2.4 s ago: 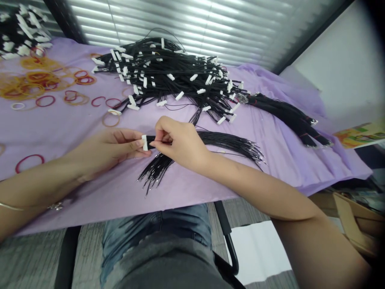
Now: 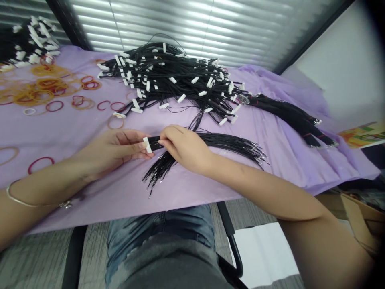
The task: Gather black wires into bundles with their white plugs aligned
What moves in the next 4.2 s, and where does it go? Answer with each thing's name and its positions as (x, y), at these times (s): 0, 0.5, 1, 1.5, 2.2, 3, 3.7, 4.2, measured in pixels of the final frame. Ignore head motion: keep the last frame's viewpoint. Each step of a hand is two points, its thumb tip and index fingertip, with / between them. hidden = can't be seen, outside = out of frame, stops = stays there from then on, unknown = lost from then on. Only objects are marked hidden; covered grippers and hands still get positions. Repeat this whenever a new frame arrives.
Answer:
black wire bundle with white plug: (155, 143) (160, 136) (154, 138) (155, 139) (152, 140) (151, 142) stops
left hand: (151, 149)/(154, 143) (149, 143)/(147, 138) (148, 142)/(150, 138) (148, 145)/(151, 141) (149, 145)/(153, 140) (150, 146)/(153, 141) (151, 147)/(156, 143) (152, 148)/(156, 143)
right hand: (159, 140)/(160, 142) (167, 166)/(170, 167) (165, 144)/(163, 148) (163, 138)/(163, 142) (157, 142)/(158, 144) (155, 146)/(154, 144) (159, 142)/(161, 143) (154, 143)/(157, 145)

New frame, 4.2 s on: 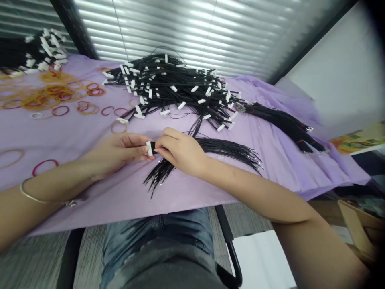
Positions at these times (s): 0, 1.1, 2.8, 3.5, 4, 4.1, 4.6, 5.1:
black wire bundle with white plug: (153, 148) (274, 67) hidden hidden hidden hidden hidden hidden
left hand: (153, 152)/(157, 147) (164, 191)/(176, 166) unknown
right hand: (155, 147)/(158, 150) (258, 62)/(243, 84) (205, 136)/(201, 137) (276, 125)/(274, 123) (199, 108)/(198, 97) (190, 106)/(189, 95) (182, 98)/(178, 100) (191, 131)/(186, 140)

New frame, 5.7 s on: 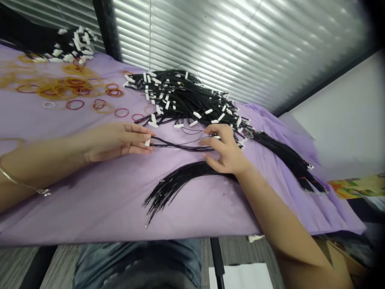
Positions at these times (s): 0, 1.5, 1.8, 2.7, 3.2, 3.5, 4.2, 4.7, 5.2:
black wire bundle with white plug: (179, 146) (178, 146) (180, 153) (174, 169) (175, 170) (174, 170) (173, 170) stops
left hand: (152, 139)/(154, 136) (151, 142)/(153, 138) (162, 159)/(162, 153) (170, 178)/(171, 172) (170, 178)/(170, 170) (169, 178)/(171, 171) (169, 178)/(171, 172) (169, 177)/(170, 169) (169, 181)/(171, 171)
right hand: (204, 154)/(201, 145) (173, 191)/(171, 193) (178, 176)/(178, 181) (182, 171)/(187, 178) (183, 172)/(188, 180) (182, 173)/(187, 181) (178, 173)/(179, 180) (174, 172)/(175, 178) (173, 174)/(173, 182)

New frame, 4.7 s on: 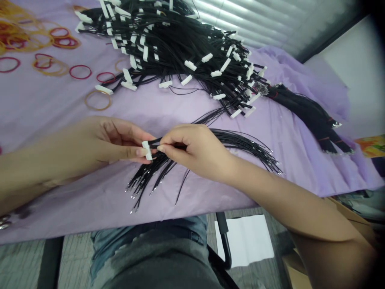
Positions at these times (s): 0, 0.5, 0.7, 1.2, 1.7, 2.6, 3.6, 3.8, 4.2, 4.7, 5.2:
black wire bundle with white plug: (156, 144) (154, 147) (153, 148) (157, 130) (165, 122) (165, 124) (167, 122) (167, 122) (169, 122) (164, 123) (165, 127)
single black wire: hidden hidden hidden hidden hidden hidden hidden hidden hidden (191, 189) (195, 173)
left hand: (151, 154)/(156, 144) (152, 159)/(155, 147) (153, 158)/(154, 145) (144, 135)/(145, 127) (138, 129)/(138, 122) (138, 130)/(139, 125) (138, 131)/(142, 125) (138, 130)/(139, 126) (140, 130)/(140, 125) (142, 134)/(141, 126) (144, 134)/(146, 127)
right hand: (160, 147)/(163, 155) (157, 149)/(160, 160) (155, 149)/(160, 160) (172, 130)/(164, 135) (162, 155)/(162, 157) (163, 176)/(168, 177) (158, 173)/(154, 177) (157, 173)/(156, 177) (157, 173)/(157, 176) (167, 157)/(172, 163) (185, 135)/(191, 141)

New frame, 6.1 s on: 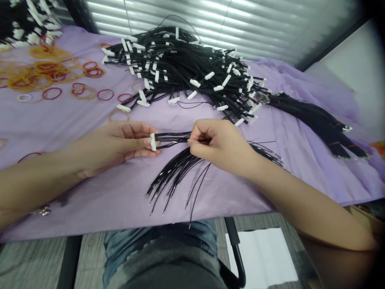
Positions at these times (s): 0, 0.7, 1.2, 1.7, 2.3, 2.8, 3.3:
black wire bundle with white plug: (174, 138) (171, 142) (170, 146) stops
single black wire: (202, 181) (199, 185) (199, 187) stops
left hand: (157, 144)/(158, 138) (159, 149)/(161, 140) (159, 153)/(164, 146) (160, 150)/(163, 145) (161, 151)/(165, 146) stops
right hand: (194, 146)/(197, 149) (186, 149)/(186, 154) (181, 151)/(183, 157) (179, 150)/(182, 156) (179, 149)/(183, 156) (179, 151)/(182, 156) (178, 148)/(179, 153)

